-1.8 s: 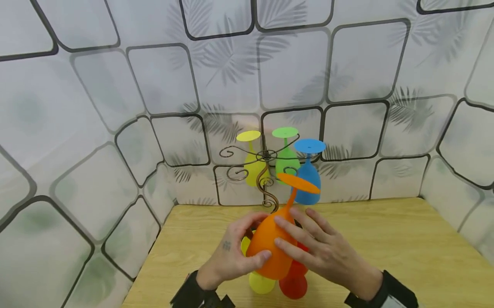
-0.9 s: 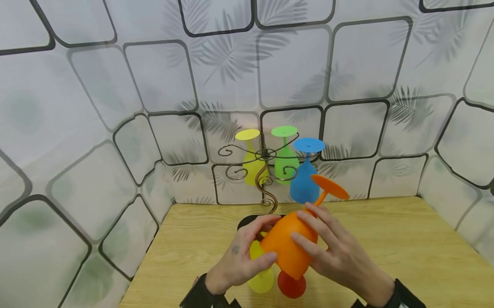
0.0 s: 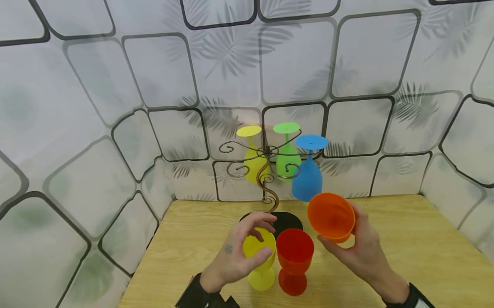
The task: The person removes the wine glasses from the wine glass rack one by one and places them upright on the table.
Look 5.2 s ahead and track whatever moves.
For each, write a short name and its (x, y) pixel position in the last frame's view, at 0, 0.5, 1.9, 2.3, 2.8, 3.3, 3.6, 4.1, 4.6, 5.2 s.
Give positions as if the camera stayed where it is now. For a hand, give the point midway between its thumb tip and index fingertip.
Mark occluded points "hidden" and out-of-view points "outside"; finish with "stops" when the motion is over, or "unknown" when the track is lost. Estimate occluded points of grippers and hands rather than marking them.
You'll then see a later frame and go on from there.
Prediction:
orange plastic wine glass: (332, 218) (336, 234) (331, 256) stops
left hand: (274, 231) (264, 227) (263, 230) (263, 230) (260, 230) (265, 228) (266, 227) (266, 228) (266, 228) (263, 224)
right hand: (329, 218) (334, 230) (330, 250) (340, 238) (333, 196) (312, 172) (308, 170) (308, 172) (309, 172) (302, 170)

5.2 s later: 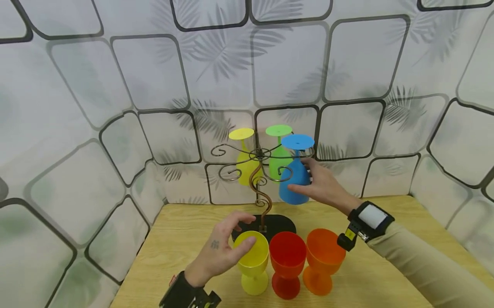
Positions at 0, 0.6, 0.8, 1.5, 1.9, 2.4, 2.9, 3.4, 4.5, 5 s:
blue plastic wine glass: (295, 172) (295, 170) (300, 170) (316, 174) (321, 178) (316, 196) (305, 213) (293, 221) (284, 235) (262, 229)
left hand: (256, 227) (250, 226) (250, 226) (255, 224) (263, 222) (268, 218) (280, 213) (289, 221) (288, 239) (263, 238)
right hand: (294, 173) (295, 170) (299, 169) (317, 173) (321, 177) (314, 193) (303, 207) (292, 211) (289, 218) (296, 211)

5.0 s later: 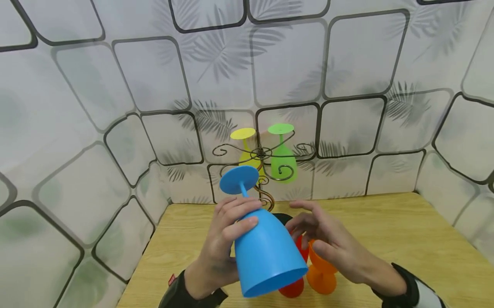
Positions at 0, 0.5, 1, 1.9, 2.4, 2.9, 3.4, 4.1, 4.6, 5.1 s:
blue plastic wine glass: (262, 238) (244, 246) (234, 240) (209, 239) (217, 247) (222, 257) (221, 259) stops
left hand: (264, 244) (242, 245) (233, 234) (217, 234) (221, 244) (226, 255) (225, 255) (215, 256) (201, 234) (213, 219)
right hand: (297, 215) (294, 228) (262, 242) (253, 236) (275, 229) (283, 223) (288, 223) (301, 196) (298, 176) (298, 168)

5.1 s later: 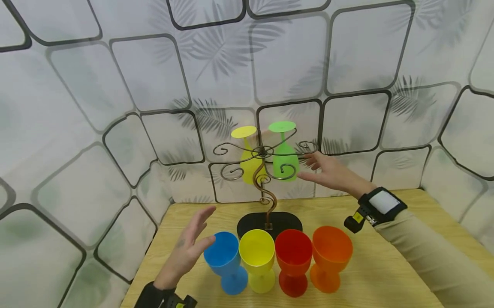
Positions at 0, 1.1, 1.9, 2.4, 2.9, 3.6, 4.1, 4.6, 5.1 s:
green plastic wine glass: (285, 153) (284, 153) (284, 150) (290, 149) (283, 151) (280, 150) (282, 145) (293, 145) (305, 144)
left hand: (214, 219) (230, 215) (226, 215) (227, 216) (227, 216) (226, 217) (225, 217) (225, 218) (230, 214)
right hand: (300, 166) (285, 158) (285, 159) (286, 154) (283, 156) (283, 151) (283, 146) unknown

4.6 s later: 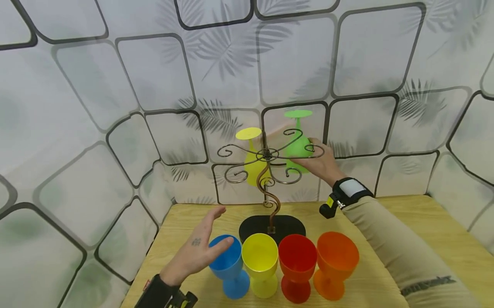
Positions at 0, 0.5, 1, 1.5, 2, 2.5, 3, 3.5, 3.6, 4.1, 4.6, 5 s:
green plastic wine glass: (299, 147) (311, 147) (317, 153) (327, 163) (331, 177) (327, 192) (319, 207) (311, 220) (311, 221) (305, 230) (300, 231) (296, 232)
left hand: (229, 220) (233, 217) (239, 216) (242, 212) (248, 214) (263, 219) (282, 219) (303, 222) (306, 225) (306, 235) (300, 232) (296, 232)

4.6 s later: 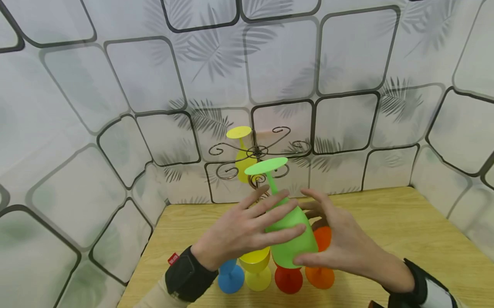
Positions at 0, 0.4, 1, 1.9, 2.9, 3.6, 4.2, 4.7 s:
green plastic wine glass: (286, 221) (282, 221) (281, 226) (283, 244) (301, 264) (319, 271) (323, 280) (321, 281)
left hand: (286, 222) (282, 221) (280, 227) (279, 237) (301, 260) (296, 261) (309, 273) (309, 272)
right hand: (295, 225) (303, 232) (298, 234) (301, 244) (312, 259) (335, 265) (332, 274) (328, 275)

